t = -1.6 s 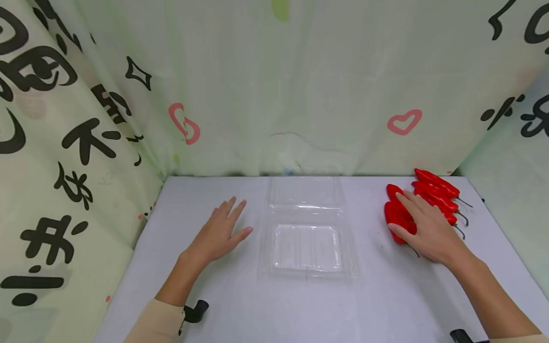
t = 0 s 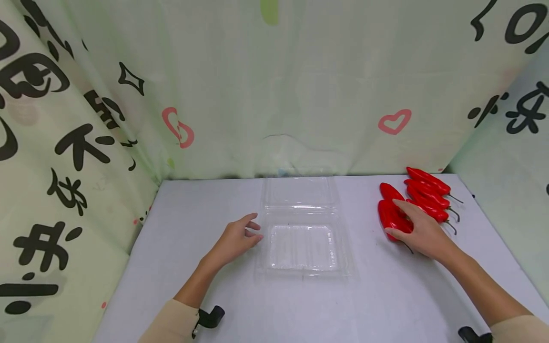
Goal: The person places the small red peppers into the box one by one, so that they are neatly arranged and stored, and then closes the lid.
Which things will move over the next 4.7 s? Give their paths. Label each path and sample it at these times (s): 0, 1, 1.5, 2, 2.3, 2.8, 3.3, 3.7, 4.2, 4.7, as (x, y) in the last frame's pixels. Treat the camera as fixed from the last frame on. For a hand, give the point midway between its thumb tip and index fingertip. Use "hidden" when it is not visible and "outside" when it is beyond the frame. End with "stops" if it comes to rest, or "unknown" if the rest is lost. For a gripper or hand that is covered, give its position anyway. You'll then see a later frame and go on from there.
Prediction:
small red pepper: (390, 220) (388, 220) (387, 221) (384, 221) (381, 221) (379, 218) (377, 217) (377, 215) (376, 212) (375, 206)
right hand: (395, 219) (390, 219) (387, 220) (385, 220) (383, 220) (380, 220) (378, 219) (380, 216) (380, 213) (381, 207)

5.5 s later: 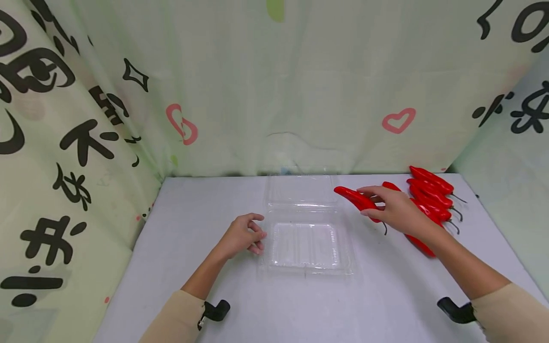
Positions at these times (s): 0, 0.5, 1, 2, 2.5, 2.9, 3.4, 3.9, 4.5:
small red pepper: (359, 201) (342, 203) (325, 208) (303, 218) (303, 224) stops
right hand: (366, 202) (352, 203) (335, 209) (312, 219) (311, 224) stops

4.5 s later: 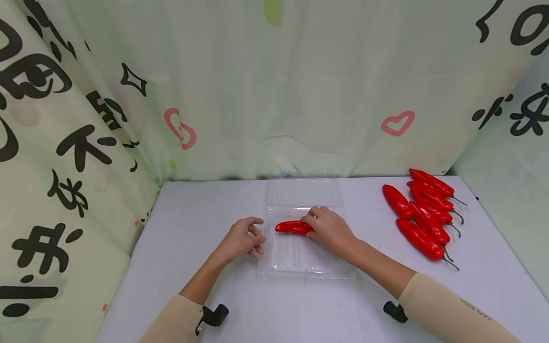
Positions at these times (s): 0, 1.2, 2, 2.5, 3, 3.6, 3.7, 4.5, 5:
right hand: (311, 227) (322, 225) (371, 224) (401, 233) (415, 240) (416, 243) stops

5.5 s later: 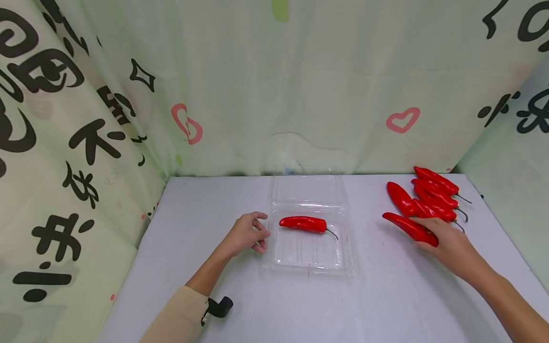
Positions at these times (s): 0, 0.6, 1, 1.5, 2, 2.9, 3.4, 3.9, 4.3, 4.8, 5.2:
small red pepper: (413, 230) (395, 220) (383, 212) (369, 213) (353, 216) (319, 220) (308, 222) (307, 228) (306, 233) stops
right hand: (416, 234) (402, 224) (392, 217) (377, 217) (362, 219) (330, 221) (320, 223) (318, 230) (317, 233) stops

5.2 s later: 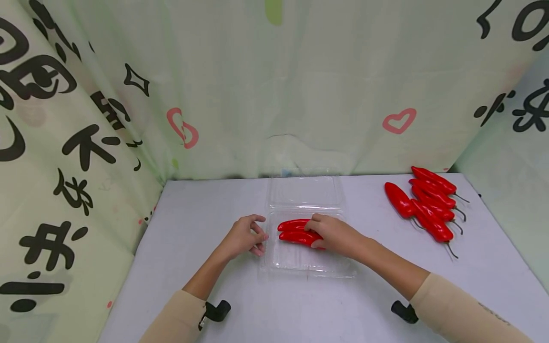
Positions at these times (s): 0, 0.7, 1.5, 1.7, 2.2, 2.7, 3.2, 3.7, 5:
right hand: (315, 238) (315, 239) (316, 238) (318, 236) (334, 224) (364, 212) (387, 208) (393, 201) (395, 205)

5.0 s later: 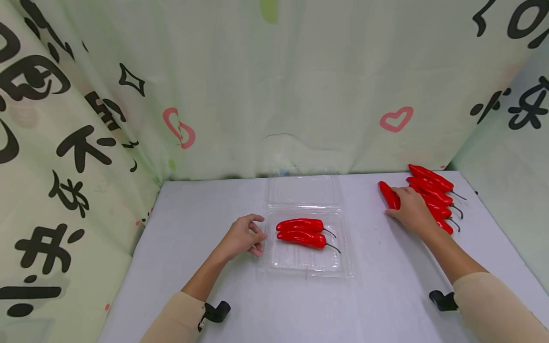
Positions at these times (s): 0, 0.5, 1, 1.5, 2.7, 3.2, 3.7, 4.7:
small red pepper: (391, 197) (391, 197) (391, 196) (391, 195) (382, 200) (373, 204) (362, 209) (332, 217)
right hand: (393, 203) (395, 203) (395, 202) (397, 200) (389, 204) (382, 208) (370, 212) (343, 220)

